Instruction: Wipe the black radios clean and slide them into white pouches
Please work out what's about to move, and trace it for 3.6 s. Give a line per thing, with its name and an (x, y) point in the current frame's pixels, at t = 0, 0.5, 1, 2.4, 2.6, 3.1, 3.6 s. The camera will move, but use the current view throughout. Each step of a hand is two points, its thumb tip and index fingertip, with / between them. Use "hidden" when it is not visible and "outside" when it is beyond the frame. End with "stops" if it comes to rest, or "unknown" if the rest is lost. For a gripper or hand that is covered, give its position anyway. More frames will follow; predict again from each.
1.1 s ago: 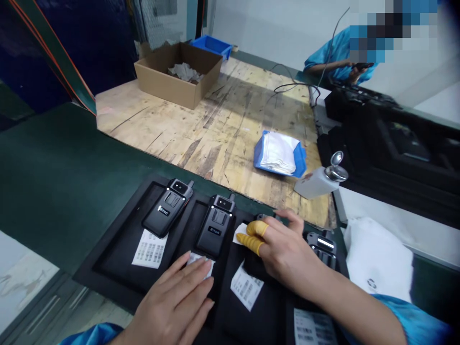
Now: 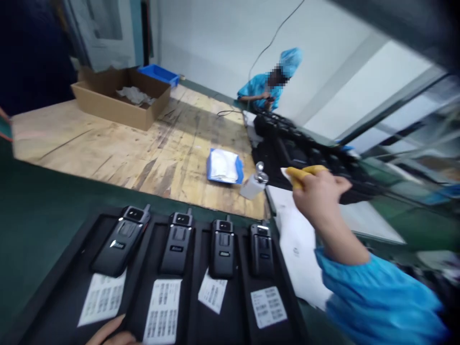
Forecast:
small white cleaning wipe: (287, 173) (259, 173) (130, 213) (137, 209) (125, 213) (157, 214) (132, 219)
right hand: (295, 184)/(286, 179) (266, 177)/(260, 180) (143, 212)/(135, 221) (145, 210)/(145, 219) (136, 211)/(141, 220) (166, 212)/(163, 223) (139, 217)/(145, 228)

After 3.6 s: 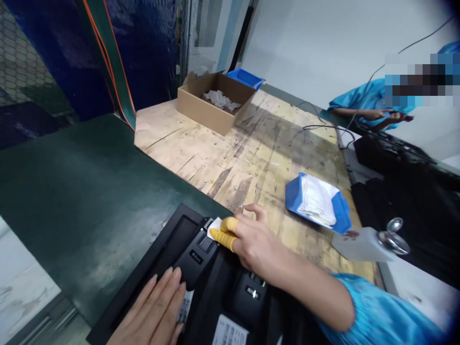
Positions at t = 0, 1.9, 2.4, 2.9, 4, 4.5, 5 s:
small white cleaning wipe: (215, 228) hidden (406, 237) hidden (220, 231) (215, 227) (219, 218)

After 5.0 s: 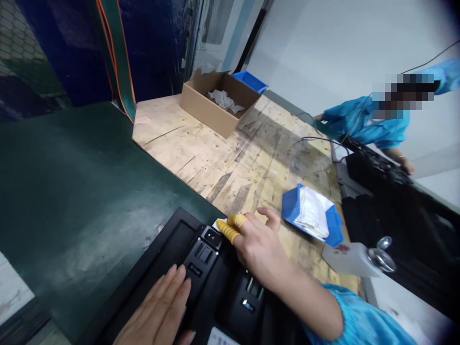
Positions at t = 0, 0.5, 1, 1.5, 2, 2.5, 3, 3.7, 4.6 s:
small white cleaning wipe: (219, 225) (216, 232) (237, 242) (213, 237) (225, 242) (240, 221) (219, 234) (193, 267) (215, 280)
right hand: (232, 231)/(230, 243) (231, 241)/(227, 254) (254, 249)/(240, 254) (223, 246)/(228, 260) (237, 255)/(234, 265) (256, 229)/(249, 240) (240, 244)/(239, 263) (209, 282)/(209, 298) (233, 290)/(225, 307)

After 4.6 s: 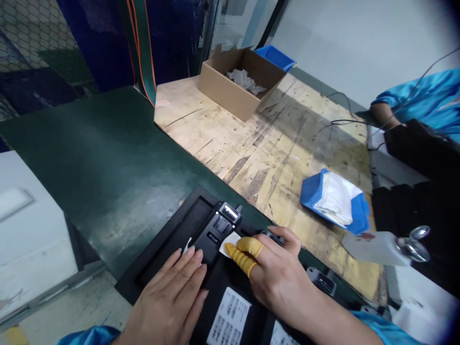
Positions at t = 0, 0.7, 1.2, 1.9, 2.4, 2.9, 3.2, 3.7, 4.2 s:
small white cleaning wipe: (230, 244) (259, 256) outside (341, 233) (206, 233) (207, 232) (224, 246) (271, 266) (222, 242)
right hand: (247, 252)/(238, 266) (285, 274)/(270, 282) outside (371, 261)/(345, 245) (220, 248)/(221, 261) (220, 249)/(221, 264) (241, 261)/(240, 281) (303, 292)/(296, 306) (238, 255)/(233, 273)

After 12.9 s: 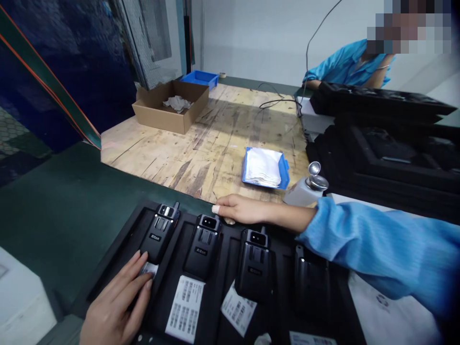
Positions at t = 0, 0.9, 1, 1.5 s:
left hand: (148, 288)/(153, 278) (142, 294)/(151, 285) (141, 295)/(150, 286) (130, 298)/(141, 297)
right hand: (210, 212)/(224, 220) (231, 212)/(246, 221) (232, 212)/(246, 223) (183, 277)/(162, 270)

